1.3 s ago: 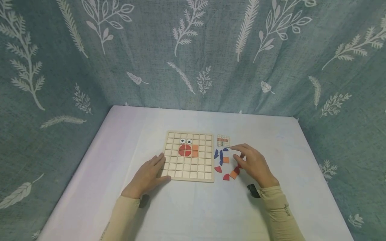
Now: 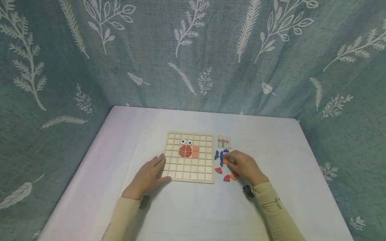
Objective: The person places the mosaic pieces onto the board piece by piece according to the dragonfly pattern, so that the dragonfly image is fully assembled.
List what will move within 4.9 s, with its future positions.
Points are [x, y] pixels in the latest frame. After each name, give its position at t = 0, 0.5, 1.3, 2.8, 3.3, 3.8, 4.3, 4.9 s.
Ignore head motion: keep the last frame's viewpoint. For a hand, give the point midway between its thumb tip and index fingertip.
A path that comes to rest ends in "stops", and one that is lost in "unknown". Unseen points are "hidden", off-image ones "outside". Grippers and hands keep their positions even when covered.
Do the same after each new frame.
orange square tile: [226, 161] [223, 157] [202, 150] [178, 148] stops
right hand: [221, 160] [218, 156] [196, 150] [172, 147] [171, 148] [170, 148] [170, 148] [174, 148]

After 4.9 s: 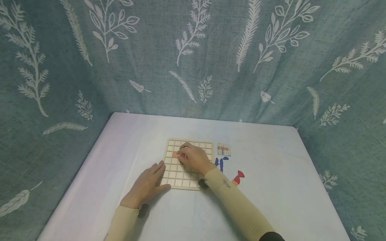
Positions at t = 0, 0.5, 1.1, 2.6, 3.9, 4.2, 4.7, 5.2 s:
right hand: [174, 155] [192, 163] [225, 178] [231, 184] [231, 184] [232, 186] [232, 184] [227, 176]

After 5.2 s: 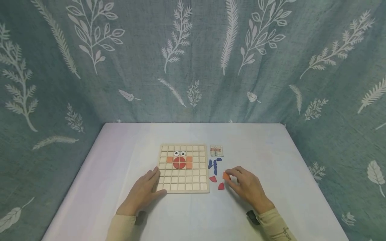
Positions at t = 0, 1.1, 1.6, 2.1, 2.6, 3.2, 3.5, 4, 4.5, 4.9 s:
orange square tile: [226, 176] [211, 169] [198, 164] [179, 162] [170, 162] [169, 165] stops
right hand: [221, 176] [207, 169] [193, 164] [175, 161] [165, 161] [164, 164] [163, 164] [162, 166] [165, 164] [178, 162]

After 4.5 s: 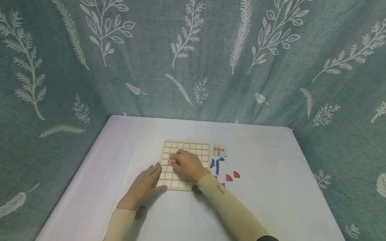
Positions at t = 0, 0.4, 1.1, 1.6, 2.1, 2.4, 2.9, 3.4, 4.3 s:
red quarter-circle tile: [236, 175] [236, 175] [236, 175] [236, 175] [236, 174] [236, 174] [231, 168] [224, 158] [210, 159]
right hand: [167, 160] [180, 159] [226, 161] [235, 171] [231, 174] [230, 175] [225, 169] [218, 161] [205, 160]

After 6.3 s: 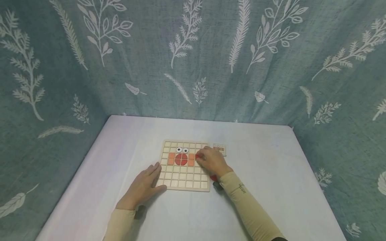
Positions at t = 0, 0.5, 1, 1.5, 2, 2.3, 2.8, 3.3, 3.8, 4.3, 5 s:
red quarter-circle tile: [229, 177] [229, 177] [229, 177] [229, 177] [229, 177] [229, 177] [229, 177] [228, 176] [229, 177] [227, 172] [212, 164]
right hand: [192, 157] [192, 157] [192, 157] [201, 150] [216, 155] [221, 164] [221, 175] [221, 176] [222, 177] [219, 173] [206, 164]

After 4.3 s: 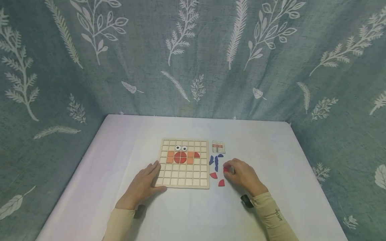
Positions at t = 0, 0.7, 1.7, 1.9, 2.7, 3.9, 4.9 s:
red quarter-circle tile: [226, 169] [211, 161] [198, 159] stops
right hand: [219, 170] [205, 162] [192, 160] [190, 160] [189, 160] [197, 158] [216, 183]

